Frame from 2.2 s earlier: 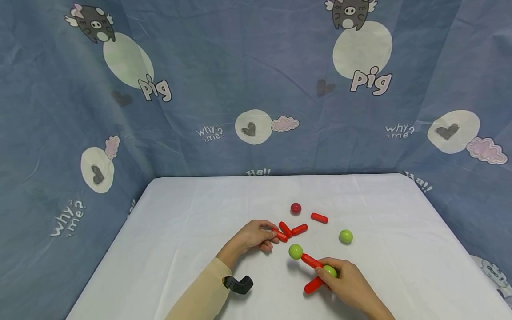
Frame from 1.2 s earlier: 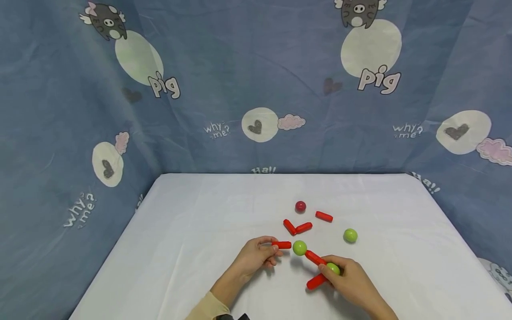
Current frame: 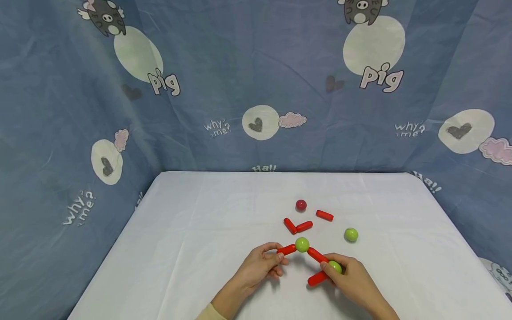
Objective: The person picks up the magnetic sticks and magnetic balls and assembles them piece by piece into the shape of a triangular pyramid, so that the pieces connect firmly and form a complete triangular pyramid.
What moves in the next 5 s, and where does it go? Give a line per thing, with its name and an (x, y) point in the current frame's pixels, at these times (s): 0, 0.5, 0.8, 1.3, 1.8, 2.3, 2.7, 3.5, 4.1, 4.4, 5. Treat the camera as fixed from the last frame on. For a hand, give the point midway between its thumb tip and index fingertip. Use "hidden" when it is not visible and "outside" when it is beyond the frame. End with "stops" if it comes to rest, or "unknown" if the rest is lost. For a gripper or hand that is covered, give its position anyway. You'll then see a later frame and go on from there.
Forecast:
red magnetic stick: (286, 250) (290, 252) (294, 253) (296, 255) (299, 256) (302, 257) (304, 256) (304, 255) (312, 250) stops
left hand: (277, 250) (283, 255) (286, 257) (289, 258) (293, 260) (295, 261) (294, 260) (291, 255) (282, 221) (285, 204) (292, 199)

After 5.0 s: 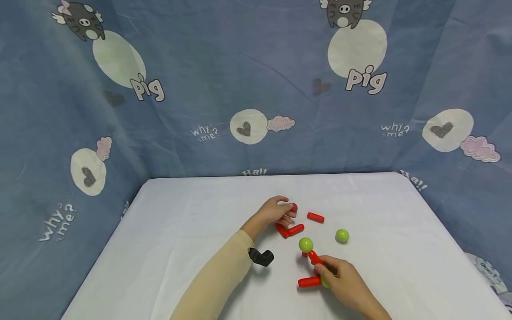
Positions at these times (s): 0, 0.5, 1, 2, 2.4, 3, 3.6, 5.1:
dark red magnetic ball: (293, 208) (294, 207) (292, 205) (272, 255) (277, 262) (281, 265) (282, 268) (287, 269)
left hand: (283, 202) (287, 203) (285, 202) (266, 251) (273, 259) (276, 263) (277, 264) (283, 265)

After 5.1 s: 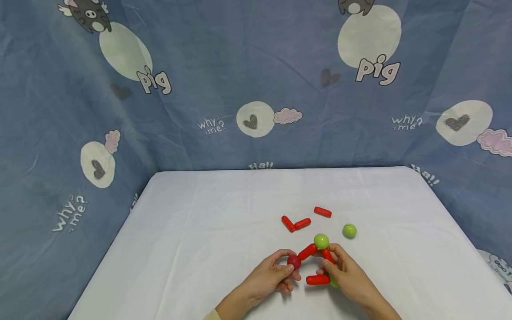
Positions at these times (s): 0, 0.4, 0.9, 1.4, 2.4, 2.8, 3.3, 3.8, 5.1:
magnetic assembly of red sticks and green balls: (328, 256) (329, 256) (328, 255) (324, 255) (323, 251) (323, 250) (322, 252) (315, 257) (309, 257)
red magnetic stick: (307, 252) (309, 252) (311, 253) (308, 251) (305, 249) (305, 249) (304, 250) (297, 255) (292, 256)
dark red magnetic ball: (294, 262) (296, 264) (299, 268) (297, 266) (296, 265) (295, 265) (294, 266) (288, 272) (284, 271)
left hand: (289, 258) (290, 260) (293, 264) (292, 263) (291, 260) (291, 260) (290, 264) (287, 272) (283, 275)
right hand: (311, 255) (312, 253) (314, 252) (308, 259) (309, 261) (309, 260) (308, 261) (301, 265) (328, 219)

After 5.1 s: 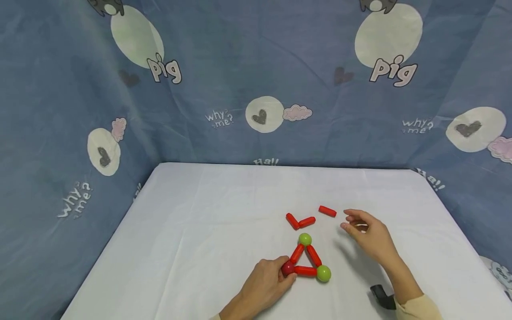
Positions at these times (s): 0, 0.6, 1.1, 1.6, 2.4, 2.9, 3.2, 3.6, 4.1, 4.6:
red magnetic stick: (327, 211) (327, 211) (328, 211) (339, 202) (318, 221) (308, 231) stops
right hand: (334, 218) (323, 213) (323, 215) (332, 199) (311, 218) (299, 228) (298, 229) (297, 232) (297, 231) (309, 216)

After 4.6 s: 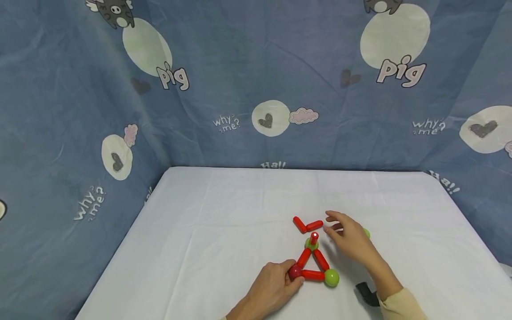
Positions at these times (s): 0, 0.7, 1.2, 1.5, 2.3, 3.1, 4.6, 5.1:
red magnetic stick: (314, 226) (314, 226) (314, 226) (314, 226) (315, 226) (316, 222) (334, 232) (337, 237)
right hand: (316, 220) (313, 224) (309, 223) (308, 223) (308, 227) (311, 224) (324, 230) (325, 236)

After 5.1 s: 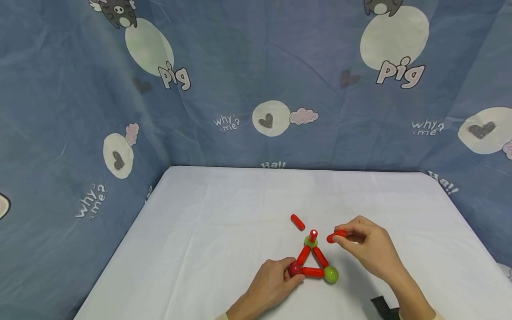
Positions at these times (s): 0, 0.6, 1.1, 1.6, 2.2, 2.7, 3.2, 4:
red magnetic stick: (337, 236) (336, 240) (334, 249) (335, 259) (334, 261) stops
right hand: (325, 235) (324, 238) (320, 249) (320, 260) (319, 264) (318, 265) (318, 268) (316, 275)

